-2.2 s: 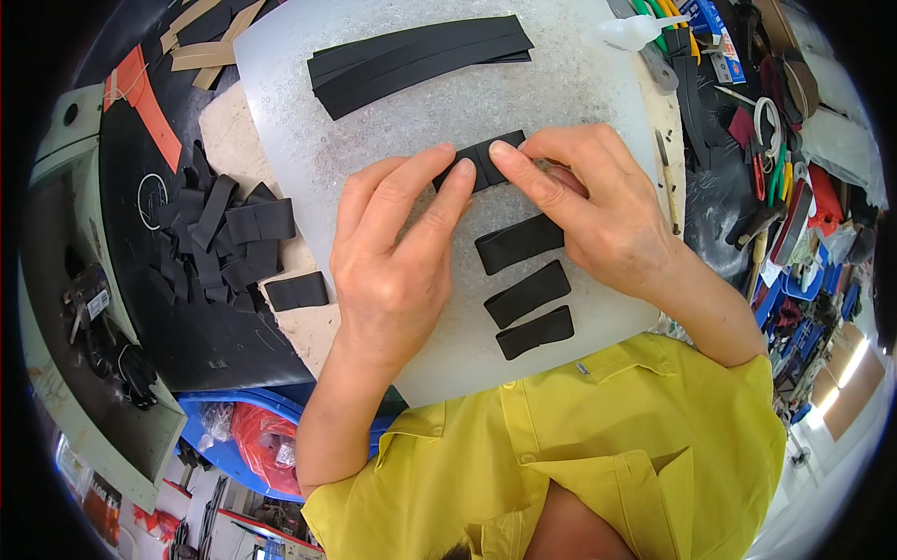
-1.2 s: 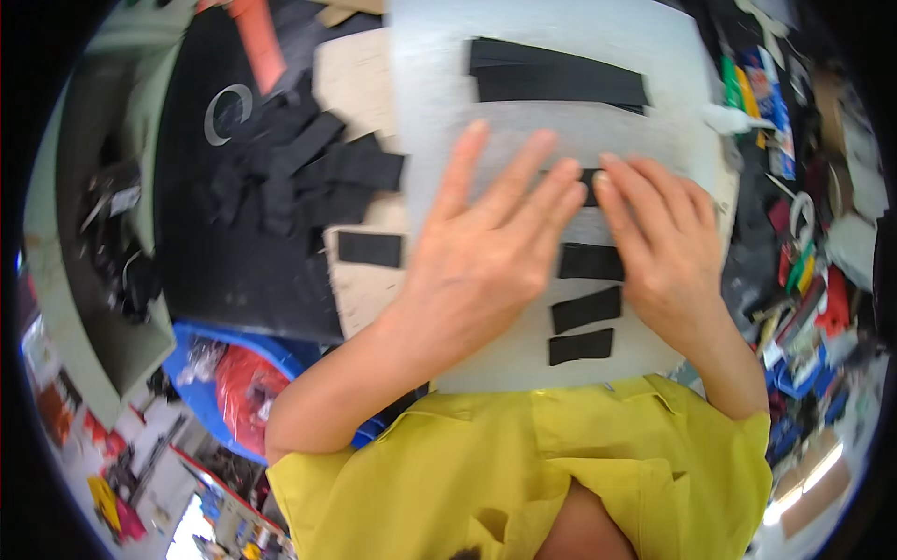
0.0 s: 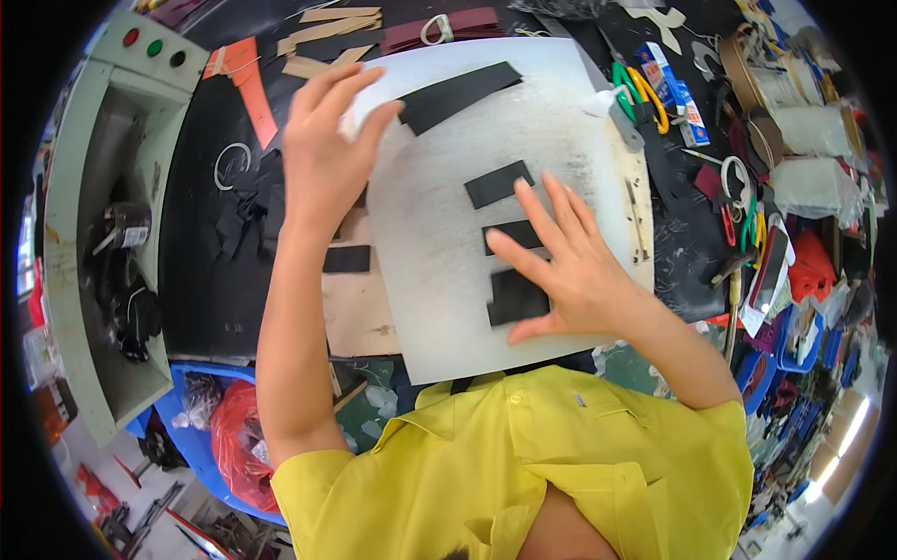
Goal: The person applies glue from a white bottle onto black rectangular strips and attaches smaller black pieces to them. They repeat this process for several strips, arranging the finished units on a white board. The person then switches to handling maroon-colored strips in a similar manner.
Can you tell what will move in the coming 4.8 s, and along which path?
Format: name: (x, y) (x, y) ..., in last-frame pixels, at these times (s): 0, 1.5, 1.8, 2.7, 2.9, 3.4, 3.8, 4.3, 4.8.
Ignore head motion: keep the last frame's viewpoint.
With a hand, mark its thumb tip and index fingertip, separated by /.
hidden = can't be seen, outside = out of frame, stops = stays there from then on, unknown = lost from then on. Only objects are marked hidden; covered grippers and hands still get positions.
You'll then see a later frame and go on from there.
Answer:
bundle of maroon strips: (440, 31) (440, 31) (440, 31) (374, 30) (317, 47) (259, 105) (234, 104) (248, 140) (262, 126)
white string tie: (437, 29) (437, 29) (437, 29) (363, 65) (432, 72) (580, 113) (668, 158) (686, 181) (686, 181)
phone in red case: (769, 269) (769, 269) (769, 269) (769, 269) (769, 269) (769, 269) (769, 269) (765, 254) (769, 243)
left hand: (377, 109)/(367, 75) (230, 135)/(206, 106) (335, 55)/(330, 37) outside (315, 44)/(358, 44) (248, 37)/(267, 44) (252, 41)/(263, 56) (268, 71)/(242, 108) (304, 58)/(272, 97)
right hand: (514, 338)/(485, 243) (362, 137)/(339, 111) (427, 194)/(410, 171) (403, 50)/(394, 29) (361, 91)/(373, 91) (406, 204)/(417, 200) (690, 189)/(704, 179) (742, 275)/(773, 272) (769, 264)/(784, 255)

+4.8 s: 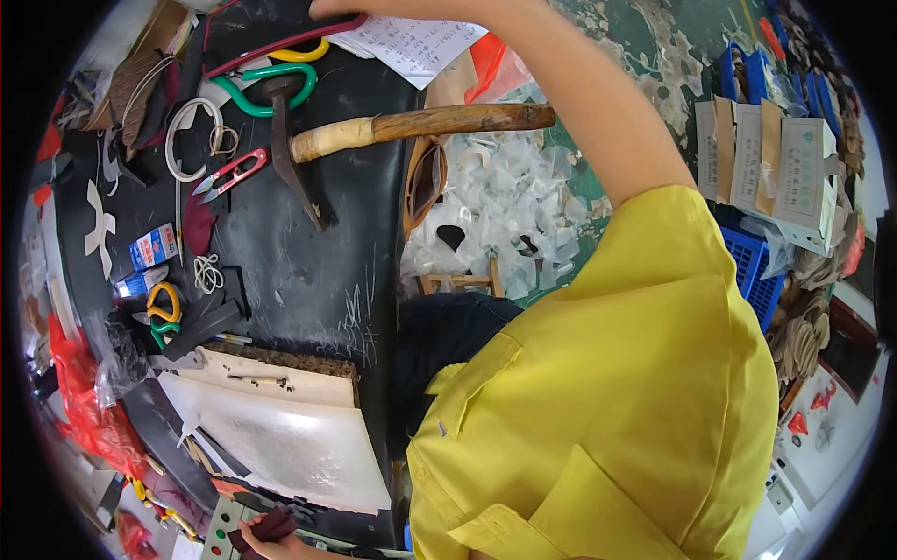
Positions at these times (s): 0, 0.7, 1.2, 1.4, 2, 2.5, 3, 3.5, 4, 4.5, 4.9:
stack of long black strips: (220, 451) (220, 451) (220, 451) (220, 451) (220, 451) (220, 451) (225, 448) (227, 478) stops
bundle of maroon strips: (266, 529) (270, 530) (264, 519) (261, 515) (298, 519) (333, 525) (281, 484) (262, 480) (252, 477) stops
maroon strip: hidden hidden hidden hidden hidden hidden hidden hidden hidden (298, 462) (349, 467)
maroon strip: hidden hidden hidden hidden hidden hidden hidden hidden hidden (278, 450) (306, 450)
left hand: (237, 523)/(255, 535) (245, 518)/(251, 520) (257, 500)/(255, 501) (259, 495)/(253, 497) (283, 497)/(271, 496) (347, 497)/(336, 470) (237, 457)/(226, 454) (298, 462)/(260, 463) (301, 485)/(279, 507) (302, 505)/(288, 513) (318, 464)/(291, 457)
right hand: (325, 7)/outside (417, 151)/(424, 91) (415, 131)/(427, 69) (429, 95)/(451, 40) (321, 313)/(289, 287) (315, 521)/(296, 500) (250, 471)/(254, 447) (270, 448)/(243, 455) (267, 438)/(255, 454) (308, 444)/(294, 454) (359, 454)/(340, 457)

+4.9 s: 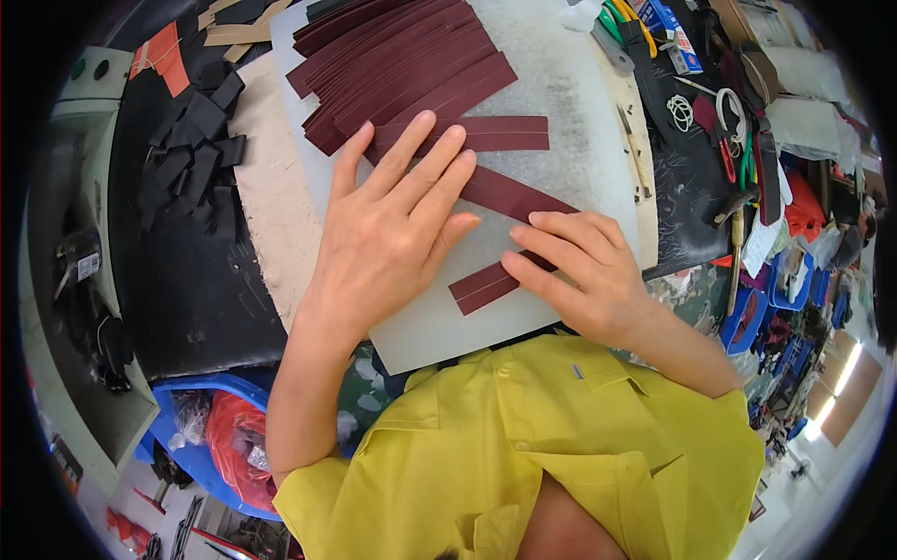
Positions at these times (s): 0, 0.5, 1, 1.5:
maroon strip: (507, 276) (518, 267) (541, 262) (541, 262)
maroon strip: (505, 195) (513, 225) (525, 224) (520, 222)
maroon strip: (469, 134) (442, 162) (449, 163) (459, 156)
maroon strip: (443, 102) (443, 102) (462, 114) (458, 113)
left hand: (460, 214)/(461, 160) (491, 312)/(429, 246) (521, 286)/(496, 186) (545, 293)/(507, 168)
right hand: (540, 285)/(522, 258) (551, 290)/(533, 267) (573, 230)/(554, 209) (602, 91)/(612, 67)

